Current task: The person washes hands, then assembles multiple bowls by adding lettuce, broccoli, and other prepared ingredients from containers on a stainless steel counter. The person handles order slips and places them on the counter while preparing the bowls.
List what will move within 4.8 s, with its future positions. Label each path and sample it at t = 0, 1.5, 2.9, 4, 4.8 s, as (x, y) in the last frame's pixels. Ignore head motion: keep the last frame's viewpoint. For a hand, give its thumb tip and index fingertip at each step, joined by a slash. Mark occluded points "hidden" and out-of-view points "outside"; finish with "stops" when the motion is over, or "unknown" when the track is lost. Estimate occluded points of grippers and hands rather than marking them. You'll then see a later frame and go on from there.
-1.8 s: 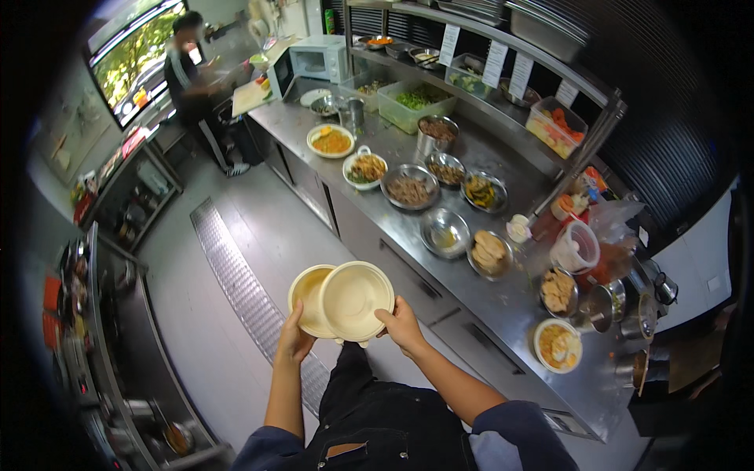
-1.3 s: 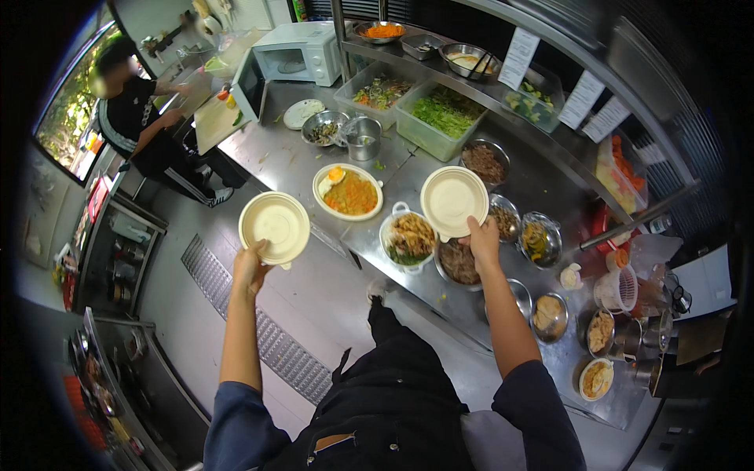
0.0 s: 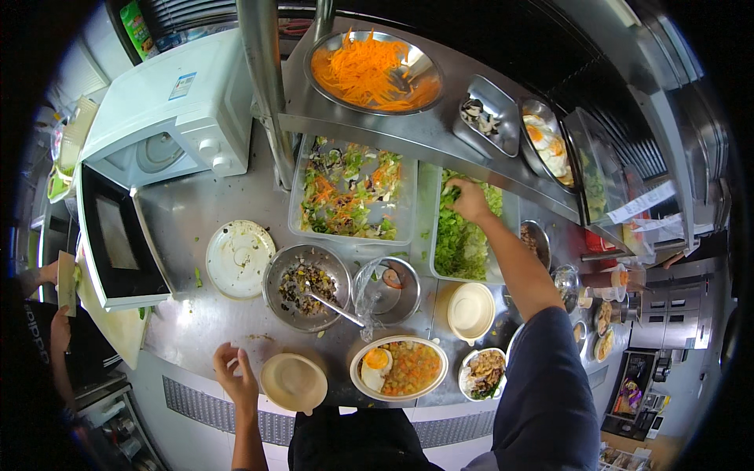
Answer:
clear tub of mixed salad: (351, 188) (327, 197) (326, 209) (346, 212) (346, 212)
handful of green lettuce: (452, 192) (317, 233) hidden hidden hidden
left hand: (240, 352)/(229, 344) (293, 251)/(289, 234) (288, 248)/(287, 232) (287, 244)/(282, 238) (273, 396)/(250, 384)
right hand: (447, 206)/(448, 180) (325, 252)/(308, 205) (342, 234)/(347, 196) (309, 201)/(321, 171) (304, 230)/(308, 183)

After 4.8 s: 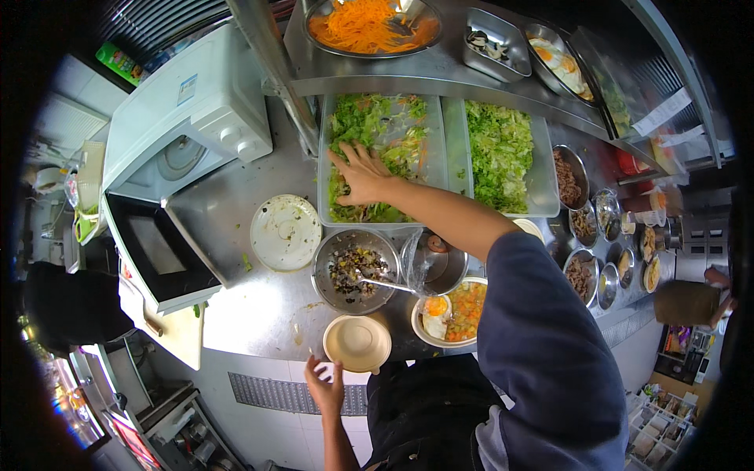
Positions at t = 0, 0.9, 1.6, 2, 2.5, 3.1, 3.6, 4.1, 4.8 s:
beige paper bowl: (357, 343) (271, 268) (383, 169) (408, 178) (389, 183) (307, 206) (270, 222) (289, 219) (367, 200)
handful of mixed salad: hidden (377, 137) (378, 165) (409, 181) (389, 186) (311, 201) (280, 218) (294, 218) (366, 195)
handful of mixed salad: hidden hidden hidden hidden hidden hidden hidden (348, 148) (426, 149)
left hand: (339, 363)/(314, 357) (250, 287)/(250, 268) (377, 187)/(362, 160) (397, 197)/(402, 183) (385, 205)/(381, 188) (305, 231)/(304, 214) (272, 250)/(272, 232) (282, 251)/(282, 230) (352, 225)/(352, 205)
right hand: (342, 193)/(335, 148) (374, 151)/(379, 128) (391, 180)/(380, 134) (421, 159)/(405, 140) (395, 144)/(380, 143) (379, 143)/(381, 137) (345, 198)/(345, 163) (342, 177)/(342, 140) (409, 143)/(413, 117)

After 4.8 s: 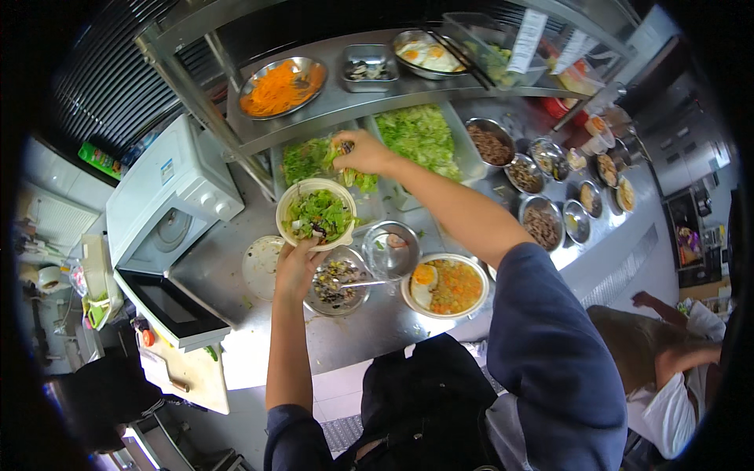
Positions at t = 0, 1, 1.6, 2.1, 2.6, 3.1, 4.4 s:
beige paper bowl: (316, 214) (386, 224) (321, 200) (276, 219) (292, 205) (292, 209) (289, 234)
handful of mixed salad: (318, 214) (388, 225) (321, 206) (277, 221) (295, 206) (297, 207) (293, 232)
handful of mixed salad: (351, 165) (467, 217) stops
left hand: (314, 239)/(311, 226) (379, 249)/(381, 239) (331, 218)/(322, 207) (277, 242)/(275, 229) (291, 229)/(292, 219) (287, 236)/(291, 222) (285, 261)/(285, 247)
right hand: (336, 164)/(336, 145) (478, 197)/(475, 191) (335, 209)/(315, 197) (311, 176)/(308, 163) (340, 181)/(338, 168) (474, 191)/(473, 188) (477, 177)/(476, 169)

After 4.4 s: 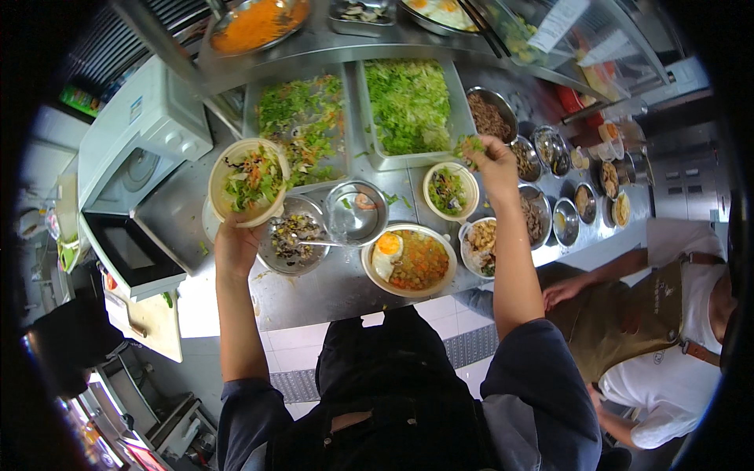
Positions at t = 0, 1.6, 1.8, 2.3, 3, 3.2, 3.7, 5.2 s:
beige paper bowl: (250, 181) (289, 154) (311, 151) (386, 156) (415, 269) (406, 275) (401, 269) (405, 264)
handful of mixed salad: (253, 180) (287, 159) (308, 156) (386, 157) (413, 267) (404, 272) (397, 269) (402, 264)
left hand: (241, 211)/(245, 195) (305, 180)/(291, 163) (316, 179)/(308, 162) (368, 178)/(373, 166) (383, 283)/(382, 272) (374, 294)/(371, 282) (371, 295)/(364, 286) (377, 297)/(370, 288)
right hand: (468, 151)/(468, 141) (306, 141)/(309, 134) (319, 142)/(322, 137) (441, 108)/(438, 102) (549, 146)/(539, 147) (573, 103)/(563, 102) (597, 68)/(593, 64) (596, 60)/(593, 46)

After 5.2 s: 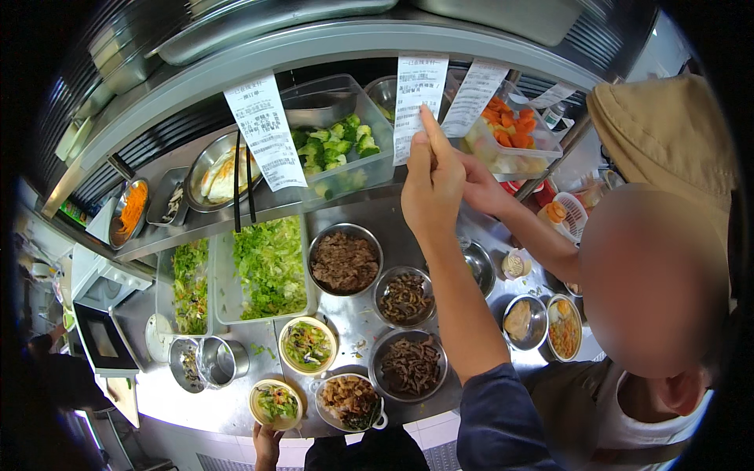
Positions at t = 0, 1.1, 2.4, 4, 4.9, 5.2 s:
left hand: (269, 424)/(267, 415) (272, 450)/(271, 439) (321, 339)/(333, 330) (279, 335)/(291, 319) (256, 402)/(254, 389) (266, 396)/(256, 381)
right hand: (418, 139)/(420, 115) outside (316, 167)/(338, 150) (314, 126)/(323, 127) (282, 386)/(287, 387) (280, 387)/(280, 381)

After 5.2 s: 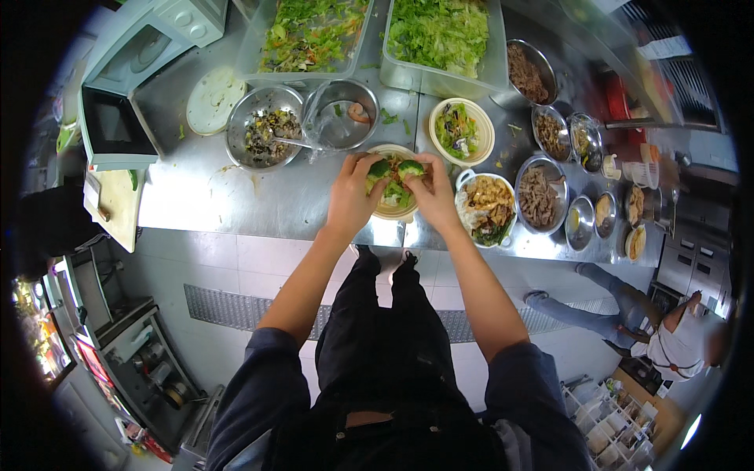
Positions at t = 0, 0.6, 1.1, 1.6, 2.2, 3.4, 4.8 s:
large broccoli floret: hidden hidden hidden hidden hidden (554, 24) (357, 171)
handful of broccoli florets: hidden hidden hidden hidden hidden outside (405, 182)
left hand: (384, 180)/(378, 157) (389, 192)/(382, 160) (605, 62)/(622, 50) (558, 1)/outside (557, 5)/outside (571, 26)/outside (363, 178)/(356, 163)
right hand: (411, 171)/(411, 164) (415, 183)/(417, 164) outside (554, 1)/outside (563, 3)/outside outside (411, 164)/(394, 169)

